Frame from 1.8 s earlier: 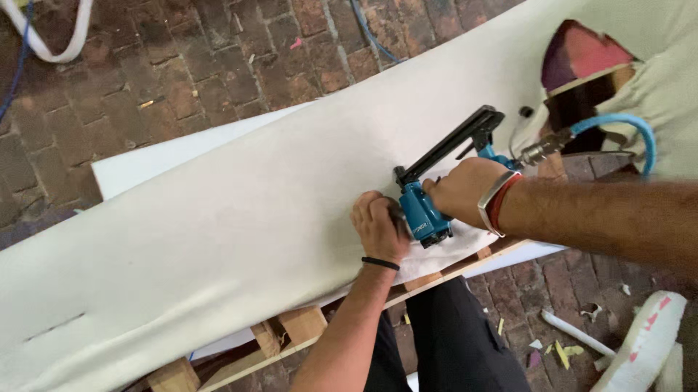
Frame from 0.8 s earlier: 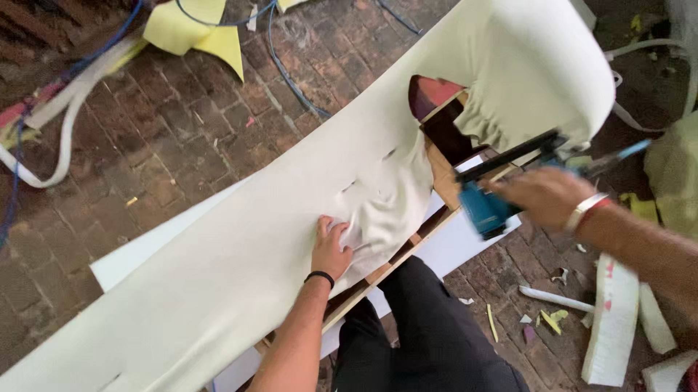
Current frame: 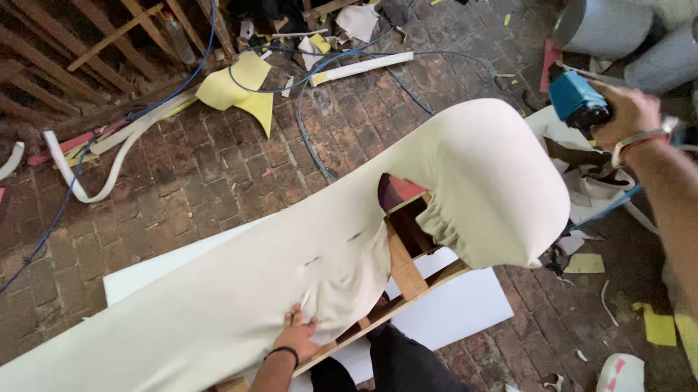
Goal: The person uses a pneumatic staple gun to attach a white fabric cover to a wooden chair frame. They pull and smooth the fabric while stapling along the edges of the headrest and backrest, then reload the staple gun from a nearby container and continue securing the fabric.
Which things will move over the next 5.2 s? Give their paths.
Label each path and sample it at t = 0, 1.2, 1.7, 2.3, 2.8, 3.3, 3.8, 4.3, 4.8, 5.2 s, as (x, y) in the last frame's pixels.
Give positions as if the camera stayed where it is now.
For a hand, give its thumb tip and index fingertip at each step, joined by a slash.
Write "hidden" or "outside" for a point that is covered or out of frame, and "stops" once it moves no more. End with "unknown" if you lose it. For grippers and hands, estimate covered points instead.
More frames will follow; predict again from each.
blue pneumatic staple gun: (589, 100) (291, 231) (309, 238) (295, 244) (297, 249) (297, 249) (297, 249) (297, 249) (272, 289) (215, 340)
white fabric cover: (245, 299) (186, 320) (171, 329) (170, 319) (169, 325) (156, 344) (154, 348) (183, 327) (176, 327) (174, 327)
light blue air hose: (616, 203) (324, 150) (324, 168) (317, 227) (119, 257) (119, 257) (119, 257) (119, 257) (180, 299) (240, 340)
left hand: (324, 347)/(316, 318) (233, 384)/(230, 361) (215, 366)/(201, 335) (220, 338)/(211, 333) (213, 365)/(215, 361) (222, 376)/(233, 356) (230, 377)/(239, 358) (225, 374)/(234, 349) (230, 381)/(229, 366) (237, 374)/(232, 365)
right hand: (587, 130)/(586, 80) (305, 242)/(284, 220) (318, 272)/(310, 225) (288, 278)/(292, 236) (230, 349)/(233, 345) (249, 240)/(253, 236) (108, 346)/(97, 321) (351, 253)/(337, 235) (303, 303)/(300, 266) (247, 349)/(261, 333)

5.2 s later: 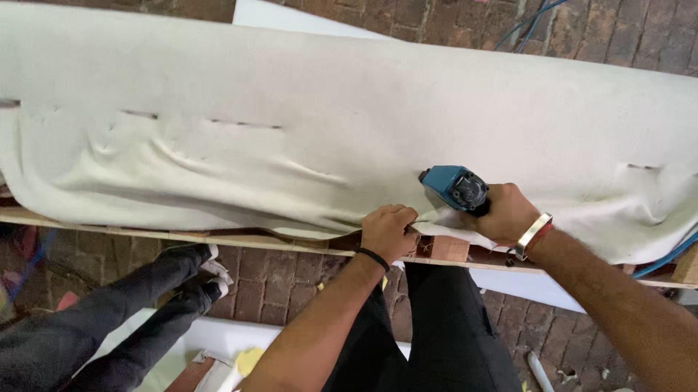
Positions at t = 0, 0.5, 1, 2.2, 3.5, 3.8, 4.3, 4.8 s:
blue pneumatic staple gun: (458, 191) (452, 223) (461, 216) (388, 152) (611, 222) (602, 227) (602, 227) (605, 213)
white fabric cover: (365, 131) (365, 133) (349, 131) (330, 119) (392, 167) (391, 166) (392, 161) (367, 162)
light blue air hose: (671, 257) (659, 275) (627, 273) (563, 243) outside outside outside (653, 337)
left hand: (413, 230)/(413, 219) (415, 234)/(413, 222) (336, 227)/(333, 224) (338, 233)/(341, 220) (459, 233)/(476, 214) (446, 206)/(447, 198) (434, 254)/(431, 245) (436, 261)/(440, 250)
right hand: (456, 218)/(472, 210) (468, 246)/(463, 228) (465, 242)/(475, 233) (395, 182)/(411, 178) (549, 242)/(598, 218) (464, 235)/(475, 201) (457, 250)/(454, 242) (548, 229)/(562, 222)

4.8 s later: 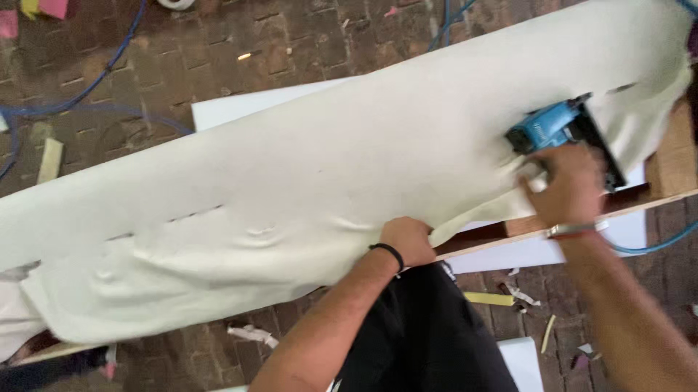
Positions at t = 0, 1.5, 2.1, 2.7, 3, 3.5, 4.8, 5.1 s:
blue pneumatic staple gun: (562, 138) (448, 223) (505, 226) (512, 140) (515, 138) (489, 148) (423, 138) (420, 140)
white fabric cover: (327, 185) (334, 188) (344, 188) (344, 188) (341, 189) (345, 185) (334, 181) (328, 179)
light blue air hose: (660, 245) (642, 219) outside (673, 20) (687, 6) (661, 7) outside outside
left hand: (427, 250)/(430, 237) (454, 275)/(446, 262) (428, 191)/(439, 165) (435, 189)/(445, 157) (441, 187)/(446, 161) (435, 182)/(437, 174) (385, 195)/(374, 166) (385, 195)/(375, 165)
right hand: (521, 176)/(529, 164) (458, 239)/(451, 210) (509, 261)/(481, 213) (531, 179)/(519, 163) (539, 180)/(531, 169) (519, 191)/(497, 165) (454, 186)/(455, 172) (454, 184)/(450, 168)

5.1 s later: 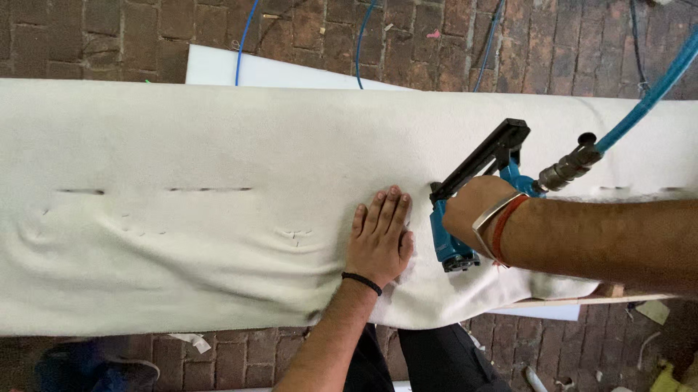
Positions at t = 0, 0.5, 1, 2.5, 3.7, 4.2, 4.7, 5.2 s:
blue pneumatic staple gun: (478, 194) (481, 219) (480, 257) (547, 304) (537, 276) (500, 280) (371, 268) (325, 231)
white fabric cover: (349, 196) (348, 204) (355, 207) (372, 209) (370, 208) (353, 216) (328, 195) (323, 190)
light blue air hose: (654, 96) (674, 201) (693, 182) (630, 191) (695, 238) (657, 213) (540, 174) (513, 188)
left hand: (407, 231)/(403, 197) (420, 217)/(425, 183) (406, 240)/(413, 204) (502, 222)/(524, 204) (465, 226)/(485, 211) (411, 252)/(418, 216) (331, 219)/(345, 202) (330, 194)/(324, 146)
right hand: (500, 247)/(498, 229) (496, 247)/(461, 210) (478, 295)/(471, 238) (559, 293)/(539, 280) (519, 282)/(520, 288) (509, 276)/(486, 266) (397, 267)/(371, 246) (348, 240)/(336, 220)

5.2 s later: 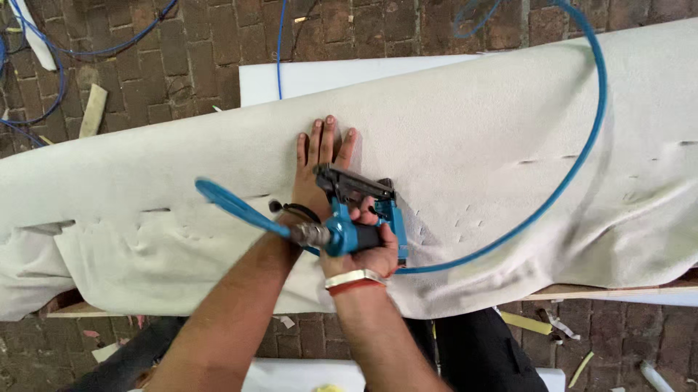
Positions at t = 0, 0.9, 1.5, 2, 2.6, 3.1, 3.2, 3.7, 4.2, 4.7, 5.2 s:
blue pneumatic staple gun: (362, 216) (348, 239) (422, 244) (412, 240) (423, 198) (372, 166) (387, 175) (402, 161) (404, 135) (374, 131) (340, 146)
white fabric cover: (354, 174) (350, 176) (350, 185) (355, 179) (357, 169) (342, 160) (341, 159) (340, 172) (320, 161) (312, 148) (297, 146)
light blue air hose: (589, 142) (549, 143) (534, 111) (381, 105) (469, 12) outside outside outside outside outside outside
left hand: (363, 178)/(349, 130) (328, 216)/(309, 176) (333, 200)/(334, 172) (349, 210)/(333, 181) (344, 209)/(339, 189) (323, 210)/(336, 200) (317, 212)/(331, 204) (324, 203)/(322, 200) (339, 200)/(333, 187) (362, 230)/(344, 201) (331, 274)/(337, 263)
right hand: (388, 223)/(372, 204) (370, 234)/(355, 228) (424, 232)/(422, 234) (444, 264)/(401, 221) (433, 230)/(438, 203) (395, 196)/(404, 185) (406, 200)/(410, 180) (422, 192)/(431, 181) (429, 161)/(431, 154) (397, 154)/(398, 147) (362, 164)/(365, 163)

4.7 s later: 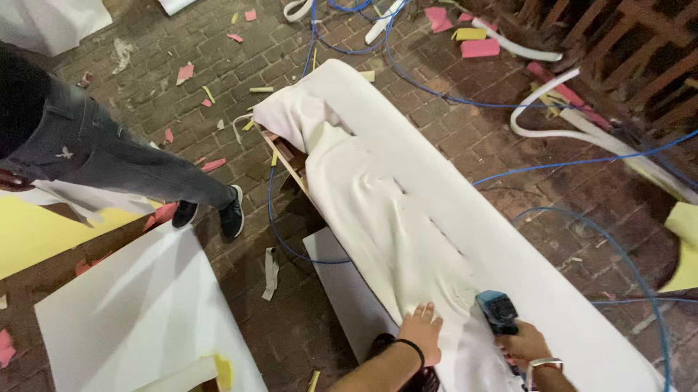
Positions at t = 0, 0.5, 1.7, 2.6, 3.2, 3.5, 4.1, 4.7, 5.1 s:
blue pneumatic staple gun: (497, 311) (474, 293) outside outside outside hidden hidden hidden hidden
white fabric cover: (458, 272) (452, 260) (485, 346) (548, 340) (548, 340) (548, 340) (548, 340) hidden hidden
light blue air hose: (622, 250) (616, 253) outside outside outside outside hidden hidden hidden
left hand: (432, 349)/(438, 318) (395, 348)/(401, 345) (437, 386)/(438, 379) outside outside outside unknown
right hand: (495, 339)/(498, 337) (473, 317)/(473, 318) outside outside unknown

